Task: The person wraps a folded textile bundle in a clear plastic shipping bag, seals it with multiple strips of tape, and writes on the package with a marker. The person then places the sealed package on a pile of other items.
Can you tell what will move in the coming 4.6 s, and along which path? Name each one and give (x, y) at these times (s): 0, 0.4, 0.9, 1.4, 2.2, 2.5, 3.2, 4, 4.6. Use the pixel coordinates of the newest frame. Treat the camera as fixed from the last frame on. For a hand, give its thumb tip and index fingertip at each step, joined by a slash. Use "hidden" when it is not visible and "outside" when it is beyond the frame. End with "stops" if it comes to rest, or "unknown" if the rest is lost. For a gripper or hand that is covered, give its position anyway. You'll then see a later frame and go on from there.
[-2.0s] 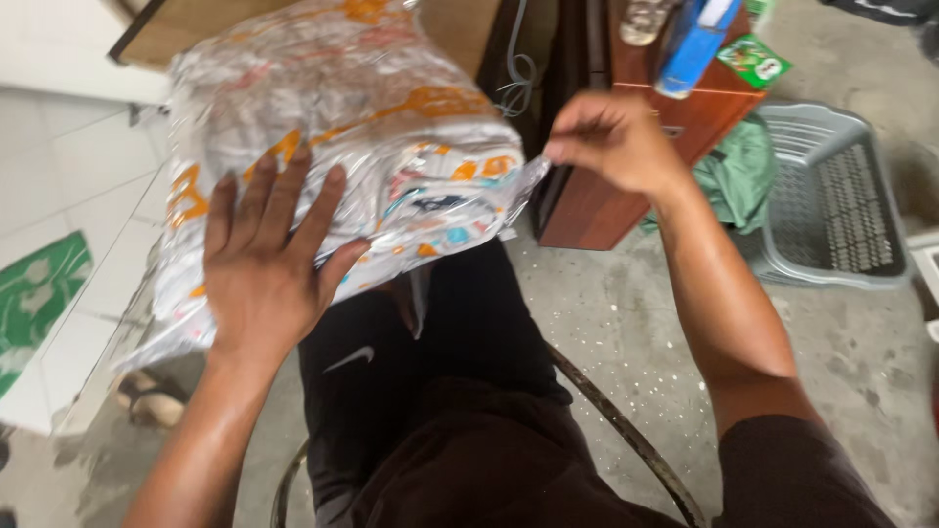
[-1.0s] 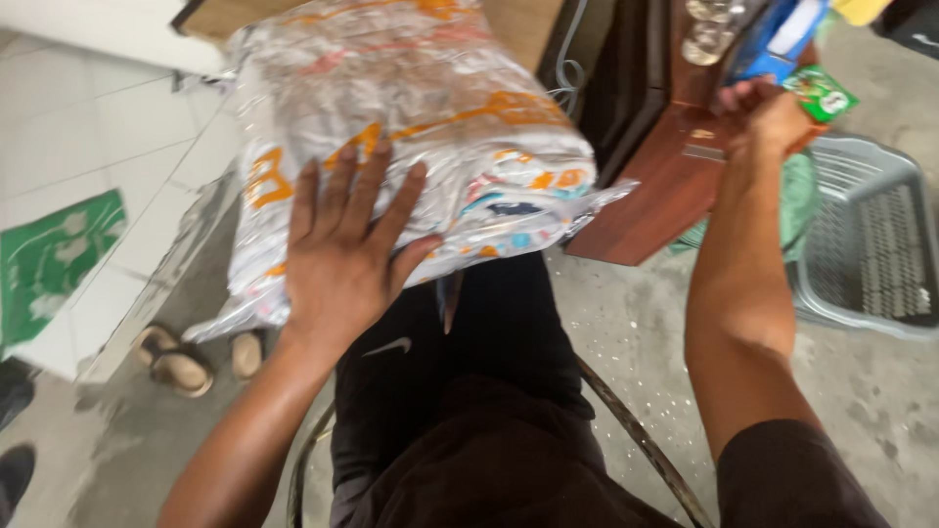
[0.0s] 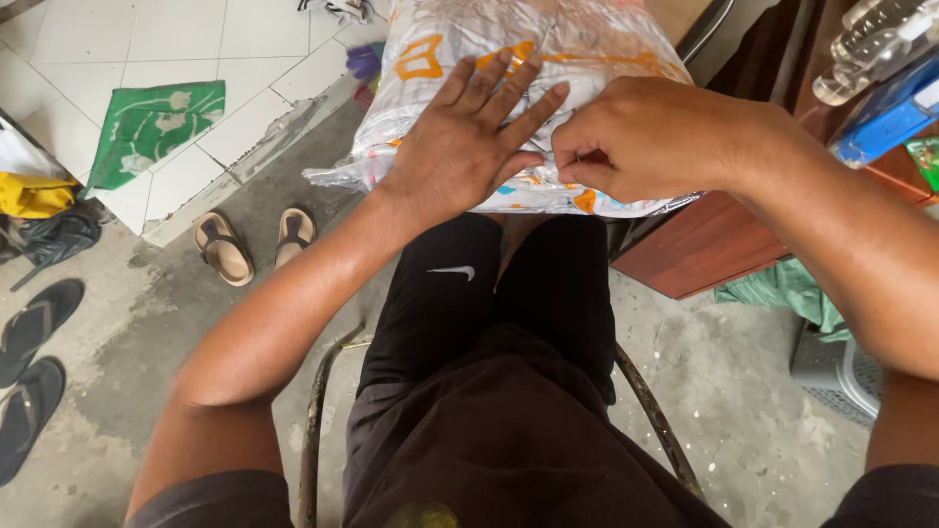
folded arrow-print textile in clear plastic bag: (528, 81) (521, 72) (524, 72) (524, 70) (527, 72) (528, 74) (530, 79) (516, 64) (517, 78)
left hand: (543, 166)/(566, 84) (543, 162)/(564, 82) (540, 156)/(562, 82) (541, 157)/(563, 81) (551, 173)/(564, 79) (549, 186)/(562, 83) (552, 174)/(557, 78) (585, 203)/(718, 109) (629, 199)/(666, 170)
right hand: (572, 180)/(575, 179) (565, 202)/(556, 188) (553, 183)/(568, 177) (550, 183)/(575, 164) (544, 174)/(589, 158) (557, 165)/(598, 152) (589, 135)/(632, 119) (644, 216)/(691, 131) (685, 194)/(687, 194)

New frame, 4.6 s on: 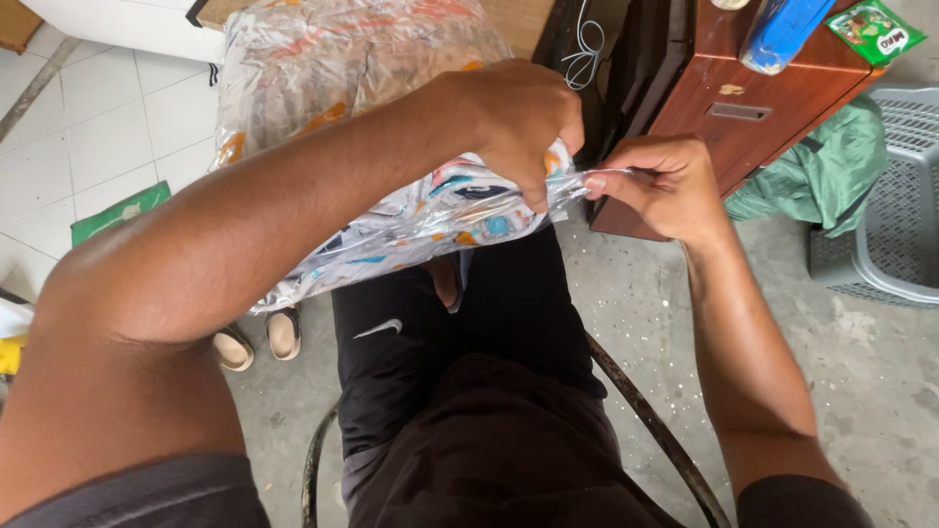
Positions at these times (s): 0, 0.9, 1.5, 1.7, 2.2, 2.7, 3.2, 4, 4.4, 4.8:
folded arrow-print textile in clear plastic bag: (374, 125) (374, 113) (370, 103) (370, 114) (385, 117) (376, 100) (372, 93) (365, 104) (351, 128) (352, 132)
left hand: (529, 209)/(563, 161) (571, 186)/(569, 176) (572, 183)/(570, 175) (574, 182)/(570, 172) (578, 179)/(579, 160) (572, 158)/(567, 138) (570, 155)/(563, 131) (598, 112)/(582, 77) (305, 296)/(246, 259) (272, 294)/(257, 291)
right hand: (592, 178)/(595, 176) outside outside outside/(785, 2) (618, 150)/(622, 155) (516, 231)/(518, 217) (527, 191)/(545, 181) (535, 152)/(533, 148) (407, 234)/(426, 216) (367, 233)/(394, 197)

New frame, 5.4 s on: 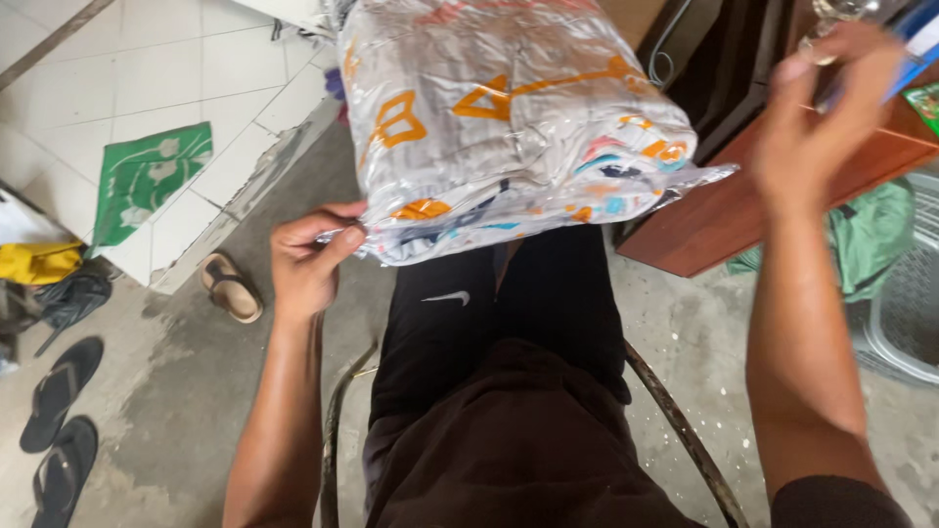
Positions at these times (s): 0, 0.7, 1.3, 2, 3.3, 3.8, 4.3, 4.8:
folded arrow-print textile in clear plastic bag: (506, 110) (483, 106) (501, 127) (474, 115) (498, 119) (472, 108) (473, 109) (495, 130)
left hand: (360, 232)/(357, 235) (334, 244)/(333, 242) (343, 239)/(336, 238) (359, 214)/(362, 215) (332, 238)/(327, 242) (327, 253)/(324, 255) (324, 253)/(322, 255) (334, 249)/(325, 248)
right hand: (786, 64)/(808, 61) outside (817, 95)/(801, 99) (466, 226)/(482, 216) unknown

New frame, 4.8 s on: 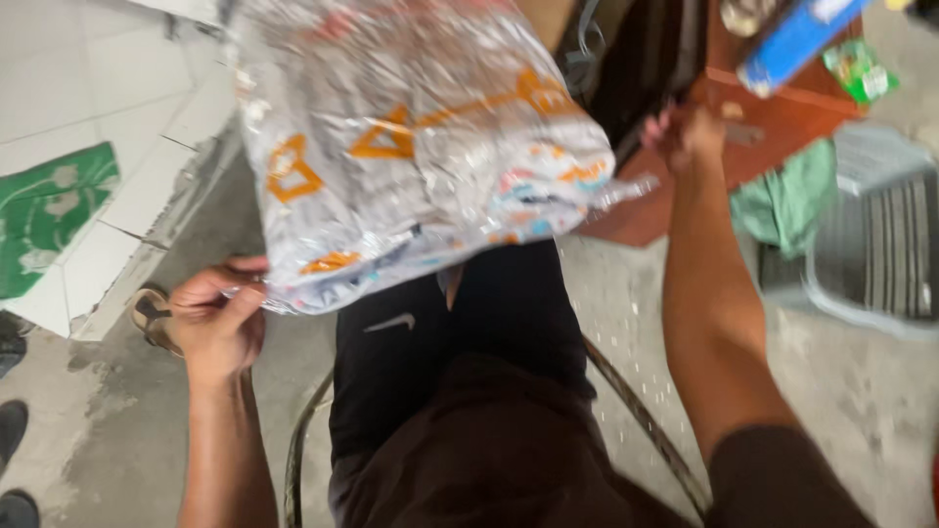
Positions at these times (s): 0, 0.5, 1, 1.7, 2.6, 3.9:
folded arrow-print textile in clear plastic bag: (418, 139) (407, 146) (405, 132) (397, 139) (396, 119) (385, 50)
left hand: (256, 292)/(246, 291) (261, 273)/(251, 276) (262, 269)/(253, 274) (249, 315)/(217, 302) outside (466, 185)/(501, 98)
right hand: (693, 88)/(698, 73) (472, 243)/(442, 216) (431, 238)/(418, 205) (438, 184)/(434, 171) (571, 109)/(534, 129) (502, 179)/(522, 157)

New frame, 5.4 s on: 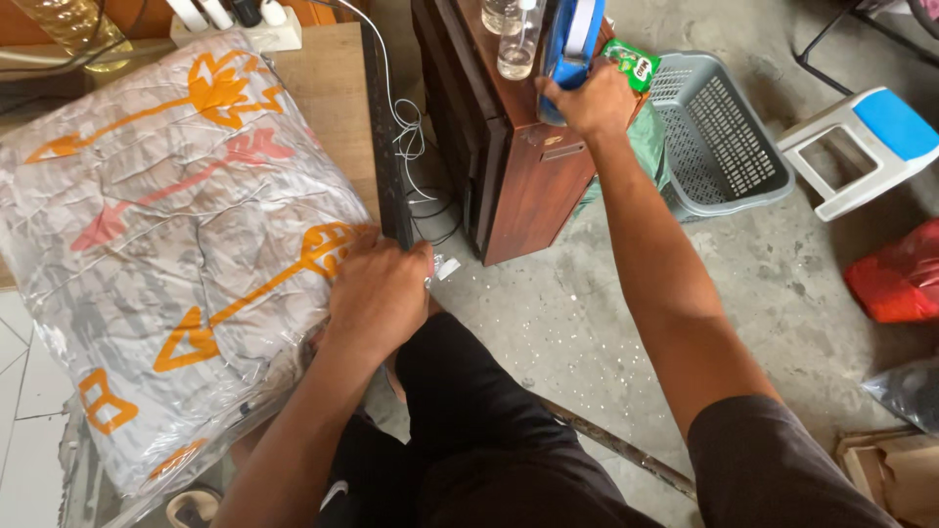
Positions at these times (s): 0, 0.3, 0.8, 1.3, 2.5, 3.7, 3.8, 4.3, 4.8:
folded arrow-print textile in clear plastic bag: (183, 242) (182, 246) (181, 246) (188, 253) (215, 278) (197, 241) (194, 245) (187, 249) (193, 265)
strip of clear tape: hidden hidden hidden (542, 143) (437, 270) hidden hidden hidden hidden
left hand: (417, 275)/(419, 265) (414, 278)/(419, 268) (417, 275)/(421, 270) (412, 271)/(416, 258) (414, 288)/(418, 266) (415, 314)/(363, 229) (428, 312)/(372, 203) (392, 318)/(381, 230) (387, 296)/(379, 237)
right hand: (540, 84)/(594, 72) (562, 68)/(594, 67) (605, 47)/(601, 52) (551, 136)/(541, 143) (442, 268)/(448, 256) unknown

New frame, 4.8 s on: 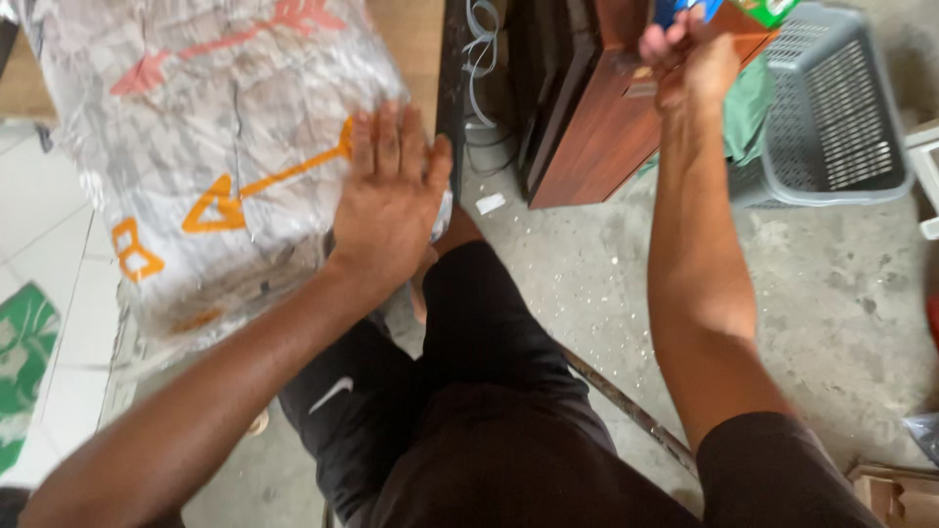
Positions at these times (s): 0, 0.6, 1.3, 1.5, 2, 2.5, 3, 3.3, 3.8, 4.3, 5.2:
folded arrow-print textile in clear plastic bag: (235, 132) (275, 159) (261, 164) (257, 157) (252, 123) (227, 124) (219, 121) (242, 145) (258, 148) (257, 132) (238, 126)
strip of clear tape: hidden (458, 213) (416, 217) hidden hidden hidden hidden hidden hidden hidden hidden
strip of clear tape: hidden hidden hidden hidden hidden hidden hidden (528, 136) (445, 179) hidden hidden
left hand: (428, 212)/(431, 145) (405, 224)/(422, 174) (406, 268)/(421, 182) (407, 257)/(426, 179) (429, 230)/(430, 198) (534, 257)/(515, 209) (528, 271)/(510, 225) (464, 187)/(447, 160) (441, 173)/(423, 173) (448, 171)/(418, 163) (406, 106)/(359, 74)
right hand: (702, 1)/(685, 9) (477, 205)/(475, 210) (421, 213)/(434, 216) (416, 204)/(393, 221) (537, 136)/(533, 137) outside outside/(696, 8) (538, 129)/(535, 135) (451, 183)/(447, 182) (429, 194)/(419, 159) (421, 167)/(394, 153)

